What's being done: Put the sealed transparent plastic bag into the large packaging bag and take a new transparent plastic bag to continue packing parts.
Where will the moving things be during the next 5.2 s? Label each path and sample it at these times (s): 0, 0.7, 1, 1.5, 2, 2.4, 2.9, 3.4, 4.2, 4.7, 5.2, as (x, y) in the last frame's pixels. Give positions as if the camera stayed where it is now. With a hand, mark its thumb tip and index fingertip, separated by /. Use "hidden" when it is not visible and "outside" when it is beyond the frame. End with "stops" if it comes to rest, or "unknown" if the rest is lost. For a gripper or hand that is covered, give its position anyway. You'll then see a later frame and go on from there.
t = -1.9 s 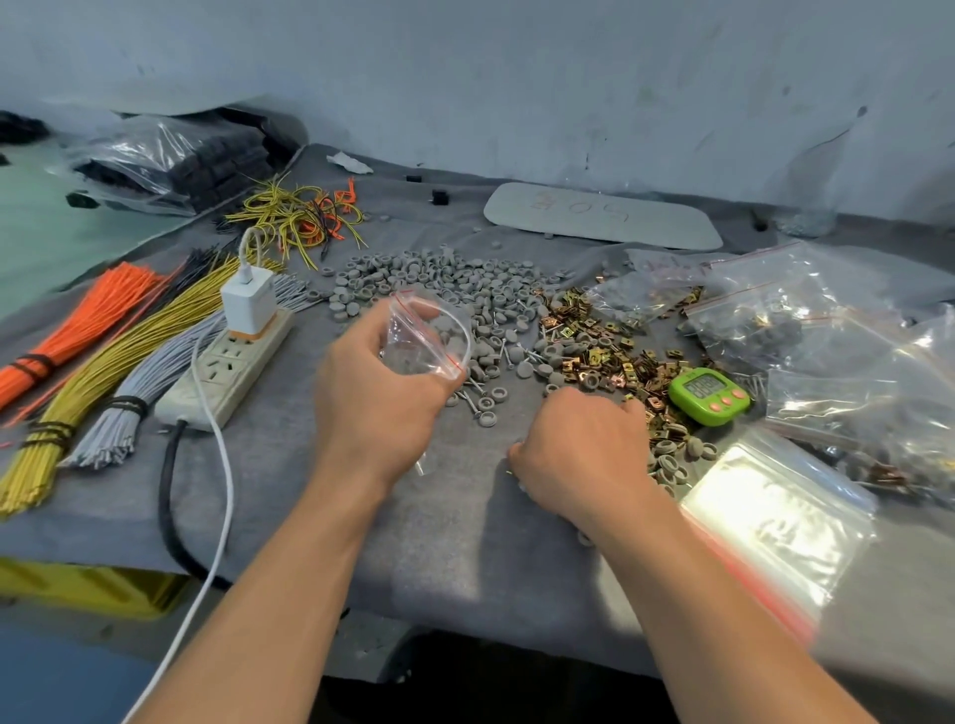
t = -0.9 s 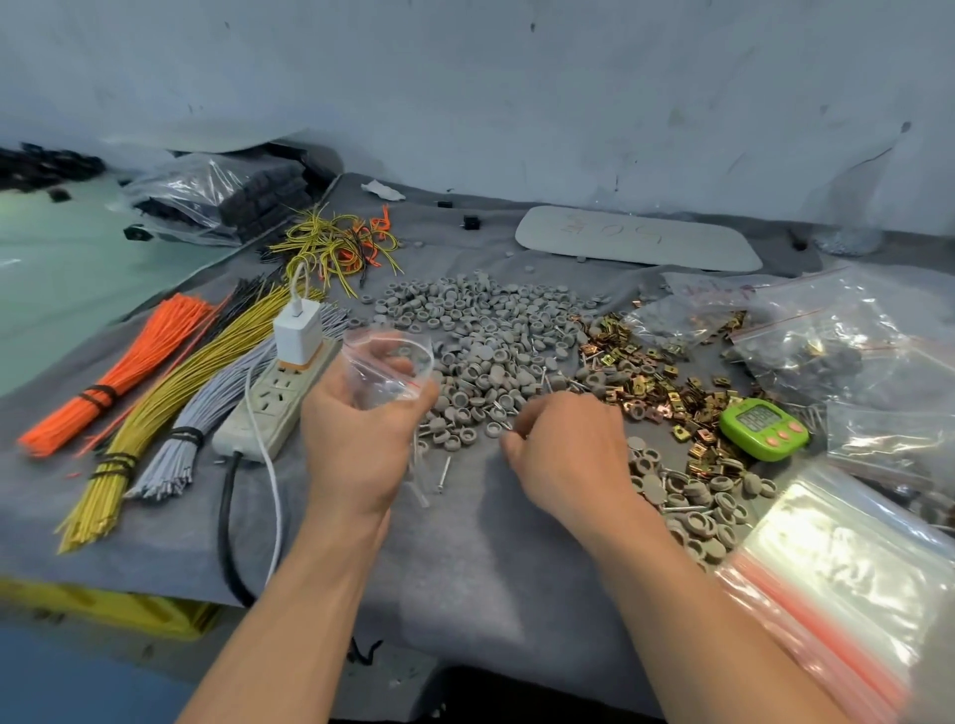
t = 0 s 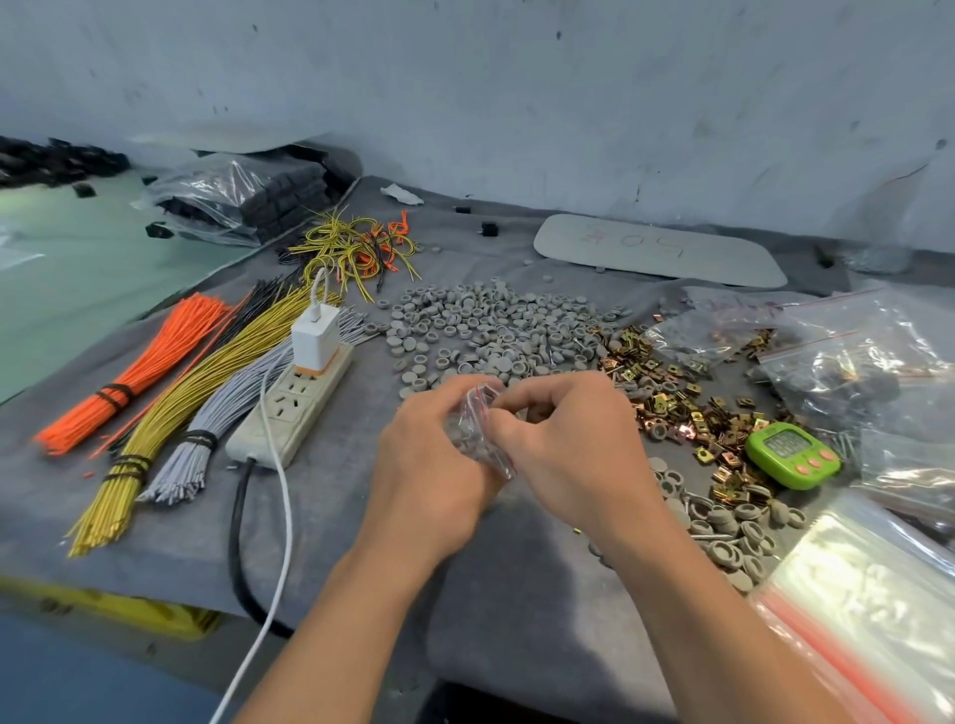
small transparent zip bag: (480, 431) (371, 393) (418, 403) (439, 407) (298, 386) (406, 416) (479, 413) (460, 402) (446, 398) (512, 419) (533, 435)
silver screw: hidden hidden hidden hidden (388, 479) (429, 442) (490, 386) hidden hidden hidden hidden
left hand: (514, 450)/(504, 386) (419, 387)/(374, 334) (465, 422)/(418, 344) (481, 426)/(427, 337) (347, 387)/(272, 330) (442, 431)/(408, 374) (515, 433)/(492, 375) (503, 428)/(477, 368) (486, 417)/(460, 361) (554, 455)/(529, 365) (553, 399)/(540, 346)
right hand: (489, 415)/(486, 428) (460, 476)/(473, 476) (498, 393)/(491, 404) (486, 365)/(479, 364) (379, 477)/(384, 474) (472, 392)/(460, 397) (514, 374)/(499, 369) (573, 423)/(548, 430) (544, 430)/(545, 437) (537, 407)/(534, 409) (717, 425)/(694, 402)

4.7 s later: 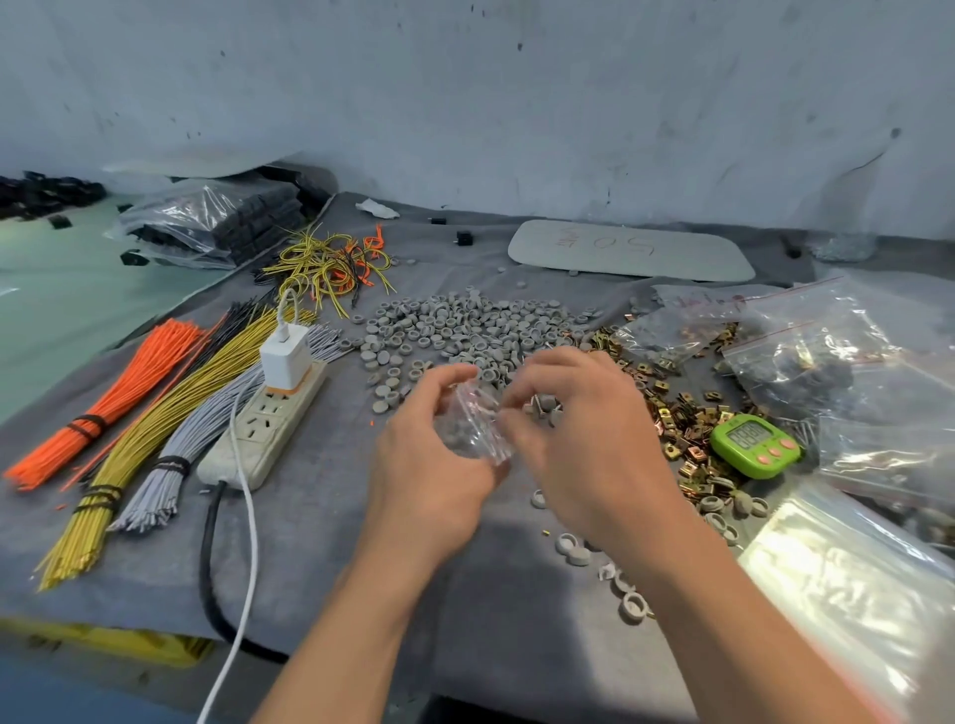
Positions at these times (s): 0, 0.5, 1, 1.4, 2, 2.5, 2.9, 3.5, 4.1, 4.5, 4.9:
small transparent zip bag: (475, 427) (495, 442) (494, 392) (530, 409) (526, 412) (541, 425) (552, 425) stops
brass square clip: hidden hidden hidden hidden (627, 426) (635, 436) (642, 445) (639, 444) (634, 432) (624, 431) (635, 429)
left hand: (517, 460)/(488, 373) (513, 405)/(498, 355) (535, 406)/(484, 337) (566, 439)/(535, 378) (554, 448)/(530, 383) (568, 454)/(544, 383) (576, 458)/(558, 388) stops
right hand: (497, 415)/(492, 417) (677, 421)/(655, 400) (713, 464)/(684, 441) (671, 449)/(641, 424) (646, 441)/(633, 433) (637, 472)/(617, 456) (650, 450)/(634, 446) (635, 472)/(636, 440) (622, 452)/(627, 430) (624, 448)/(619, 428) (629, 450)/(617, 432)

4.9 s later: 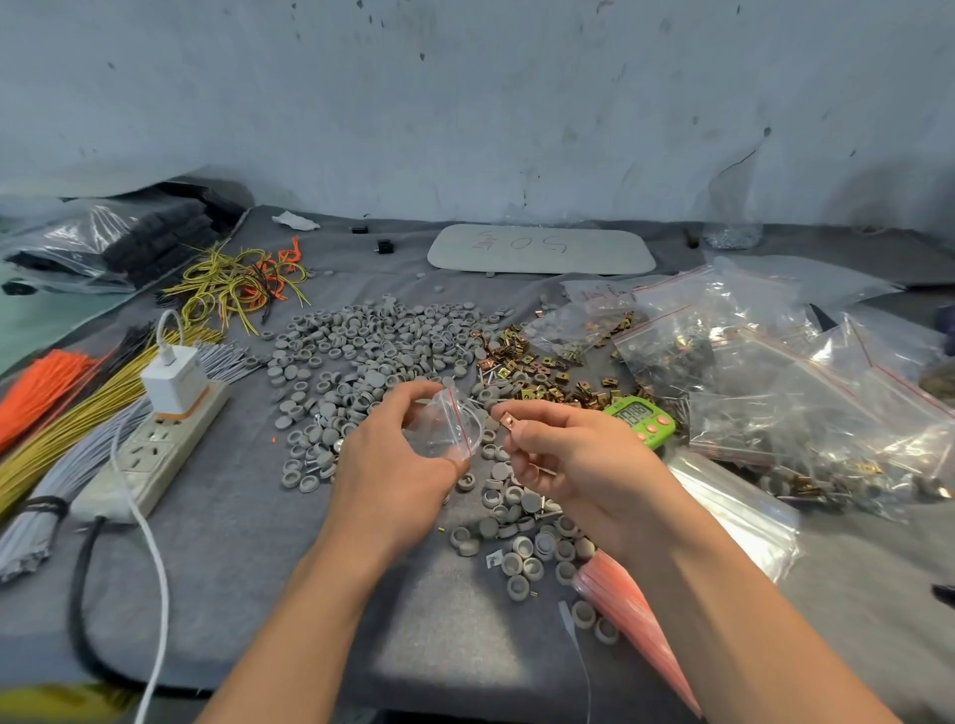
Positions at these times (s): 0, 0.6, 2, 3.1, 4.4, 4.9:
small transparent zip bag: (443, 425) (469, 439) (458, 443) (427, 414) (461, 433) (426, 409)
left hand: (464, 454)/(446, 388) (509, 485)/(504, 366) (500, 498)/(465, 350) (470, 429)/(441, 379) (479, 463)/(469, 373) (462, 427)/(426, 354)
right hand: (507, 442)/(490, 425) (510, 452)/(496, 428) (532, 435)/(524, 426) (503, 379)/(492, 380) (481, 399)/(482, 412) (541, 410)/(532, 410)

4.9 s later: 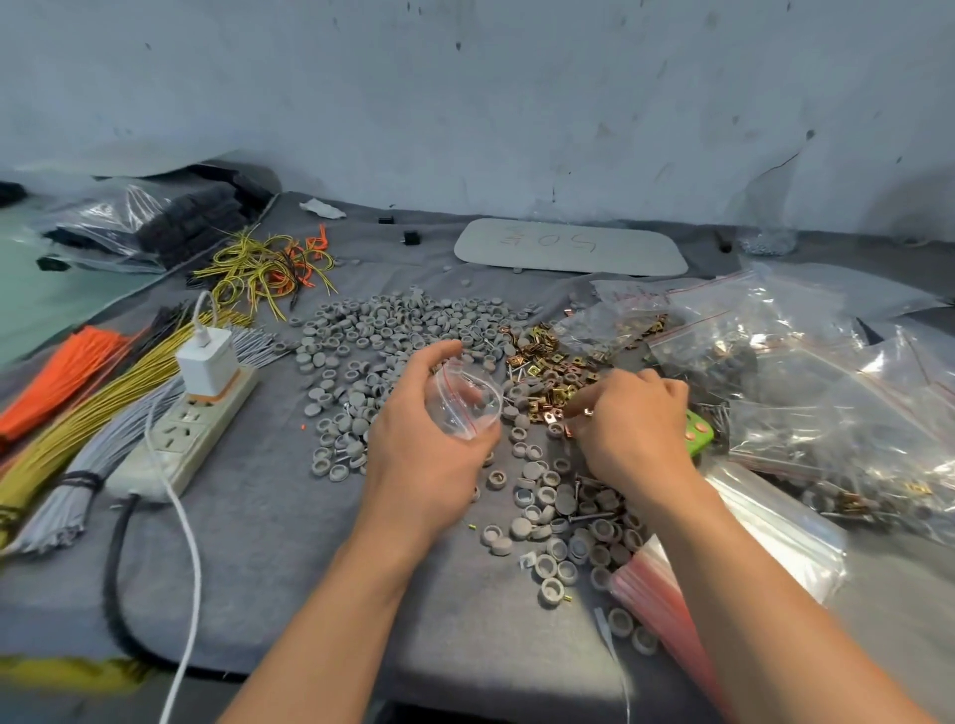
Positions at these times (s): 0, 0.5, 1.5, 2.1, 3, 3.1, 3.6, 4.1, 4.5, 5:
small transparent zip bag: (463, 403) (458, 407) (486, 423) (451, 403) (436, 406) (436, 405) (445, 408) (493, 428) stops
brass square clip: hidden hidden hidden hidden hidden hidden hidden (554, 423) (536, 399) (516, 421)
left hand: (497, 423)/(465, 348) (491, 430)/(460, 348) (513, 458)/(494, 355) (483, 422)/(450, 344) (465, 424)/(439, 350) (468, 422)/(440, 348) (473, 429)/(447, 349) (521, 450)/(493, 359) (531, 469)/(507, 357) (517, 462)/(496, 354)
right hand: (574, 410)/(564, 410) (559, 391)/(551, 396) (497, 410)/(504, 382) (594, 403)/(575, 399) (548, 424)/(544, 437) (569, 436)/(550, 433) (568, 430)/(546, 433) (547, 443)/(546, 411) (542, 412)/(533, 394) (525, 417)/(500, 408)

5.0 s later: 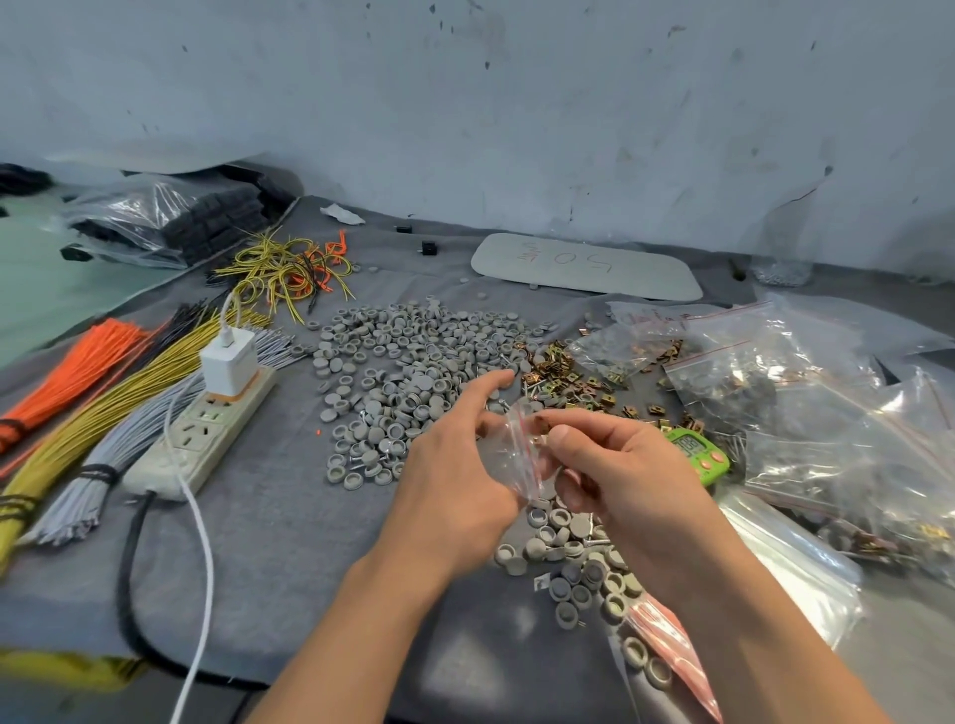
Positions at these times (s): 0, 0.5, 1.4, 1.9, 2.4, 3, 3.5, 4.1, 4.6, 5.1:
small transparent zip bag: (513, 451) (472, 412) (490, 379) (540, 365) (528, 361) (569, 364) (584, 404) (571, 388) (536, 366) (516, 366)
left hand: (535, 481)/(520, 372) (515, 433)/(475, 355) (502, 419)/(500, 400) (518, 455)/(513, 438) (502, 441)/(513, 426) (522, 459)/(515, 437) (516, 490)/(522, 443) (519, 454)/(520, 437) (504, 449)/(512, 435) (497, 431)/(515, 429)
right hand: (547, 437)/(524, 426) (631, 417)/(613, 416) (507, 467)/(503, 445) (545, 444)/(540, 427) (546, 458)/(542, 420) (530, 460)/(539, 449) (546, 466)/(544, 432) (546, 468)/(549, 437) (528, 446)/(529, 444) (530, 478)/(527, 428)

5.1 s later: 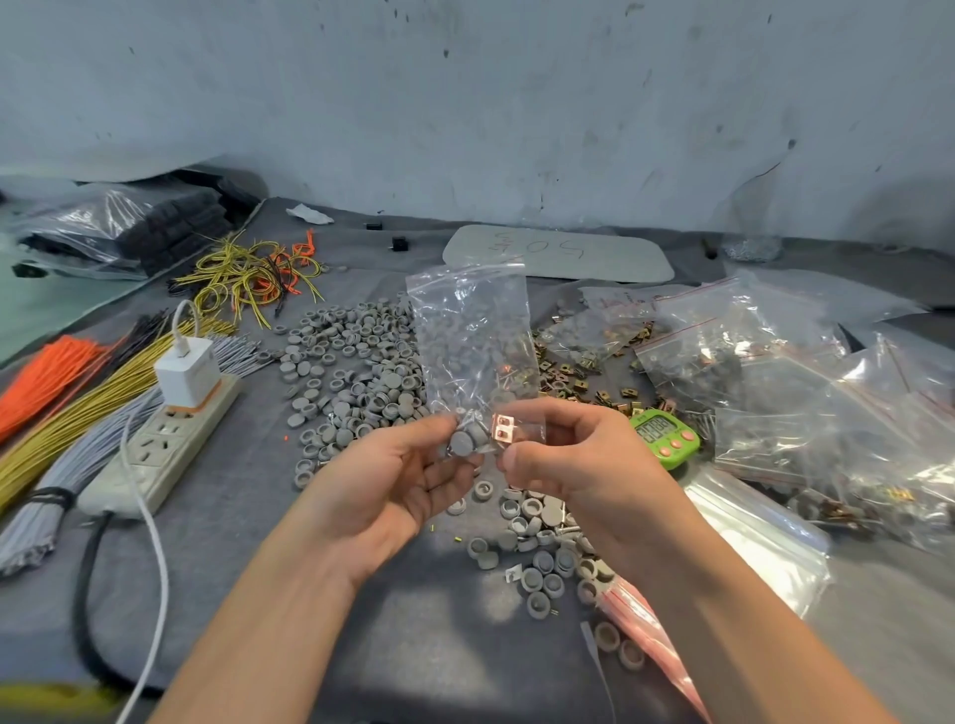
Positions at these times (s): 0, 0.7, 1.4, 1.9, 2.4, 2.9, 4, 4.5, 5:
small transparent zip bag: (475, 358) (499, 358) (456, 433) (442, 451) (460, 453) (459, 454) (455, 457) (471, 454) (465, 464)
left hand: (459, 425)/(479, 422) (483, 439)/(484, 413) (475, 451)/(484, 396) (418, 419)/(437, 391) (444, 413)/(457, 417) (448, 409)/(461, 398) (440, 391)/(440, 374) (425, 415)/(421, 397) (450, 420)/(426, 363)
right hand: (495, 470)/(490, 420) (496, 461)/(499, 433) (573, 444)/(579, 447) (594, 425)/(586, 436) (585, 443)/(565, 440) (541, 433)/(532, 451) (492, 404)/(489, 395) (495, 407)/(496, 409) (474, 410)/(474, 415)

